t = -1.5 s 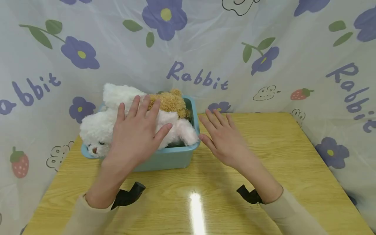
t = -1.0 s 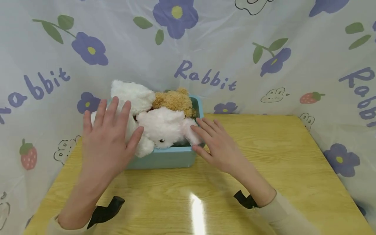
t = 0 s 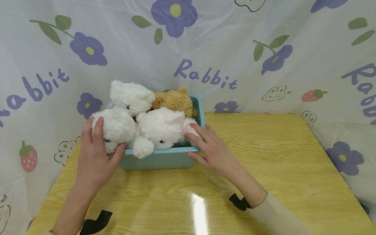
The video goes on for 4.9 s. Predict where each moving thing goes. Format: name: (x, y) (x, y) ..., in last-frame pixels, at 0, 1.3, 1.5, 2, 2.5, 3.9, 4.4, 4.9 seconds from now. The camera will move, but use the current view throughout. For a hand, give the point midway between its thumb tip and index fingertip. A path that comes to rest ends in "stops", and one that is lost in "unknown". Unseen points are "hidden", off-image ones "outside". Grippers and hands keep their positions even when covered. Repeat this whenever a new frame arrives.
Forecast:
light blue plastic bin: (156, 140) (172, 137) stops
pale pink plush cat: (166, 129) (166, 129) (166, 129) (166, 129) (178, 127) (178, 128) (185, 122) (205, 104)
plain white teddy bear: (122, 130) (142, 128) (143, 127) (147, 127) stops
left hand: (110, 131) (130, 129) (132, 128) (131, 128) (131, 129) (142, 127) stops
right hand: (181, 143) (199, 142) (201, 142) (197, 129) (172, 132) (171, 133) (182, 125) (203, 100)

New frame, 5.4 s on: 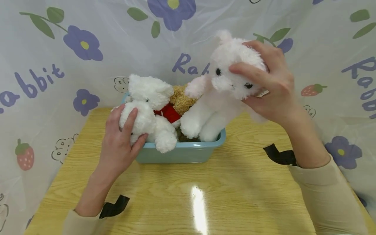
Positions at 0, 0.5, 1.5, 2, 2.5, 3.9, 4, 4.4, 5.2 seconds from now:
pale pink plush cat: (226, 91) (254, 77) (279, 83) (272, 97) (254, 111) (237, 130) stops
right hand: (228, 81) (266, 66) (286, 74) (274, 88) (255, 99) (228, 110) (228, 111) (226, 109) (226, 103)

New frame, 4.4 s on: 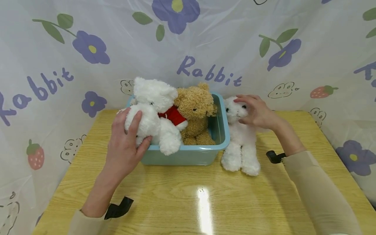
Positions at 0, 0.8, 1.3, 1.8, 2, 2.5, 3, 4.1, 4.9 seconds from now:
right hand: (231, 112) (231, 105) (223, 99) (204, 104) (193, 107) (183, 111) (183, 110) (185, 105) (191, 97)

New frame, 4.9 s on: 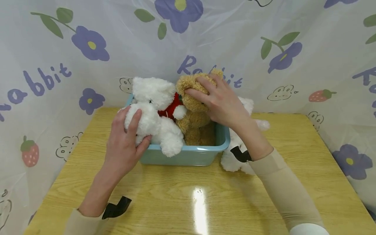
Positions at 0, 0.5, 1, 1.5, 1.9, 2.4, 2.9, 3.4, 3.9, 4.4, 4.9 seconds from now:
brown teddy bear: (198, 111) (207, 104) (213, 96) (229, 78) (246, 69) (265, 86) (277, 95) (276, 125) (262, 145) (261, 154) (253, 160)
right hand: (192, 97) (208, 90) (215, 82) (235, 60) (258, 50) (276, 69) (299, 77) (277, 100) (260, 118) (257, 129) (245, 135)

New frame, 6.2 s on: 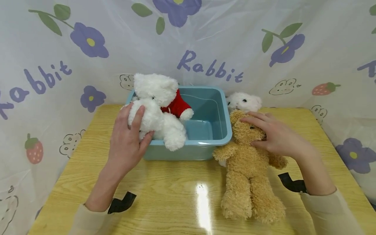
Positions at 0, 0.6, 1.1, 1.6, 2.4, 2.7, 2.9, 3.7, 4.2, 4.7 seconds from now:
plain white teddy bear: (156, 121) (156, 121) (156, 121) (156, 121) (156, 121) (156, 121) (156, 121) (151, 124) (157, 123) (167, 122)
left hand: (144, 120) (144, 120) (144, 120) (144, 119) (124, 131) (113, 135) (108, 140) (116, 141) (119, 141) (124, 138)
right hand: (240, 131) (238, 129) (239, 127) (229, 115) (197, 107) (174, 112) (160, 115) (138, 126) (150, 121) (165, 118)

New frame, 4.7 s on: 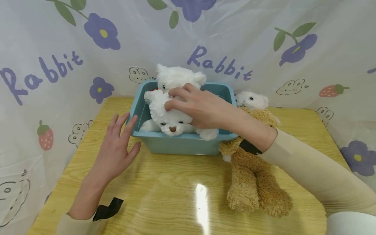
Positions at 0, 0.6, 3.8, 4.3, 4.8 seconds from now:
plain white teddy bear: (175, 116) (187, 113) hidden hidden hidden
left hand: (134, 130) (147, 131) stops
right hand: (176, 112) (190, 109) unknown

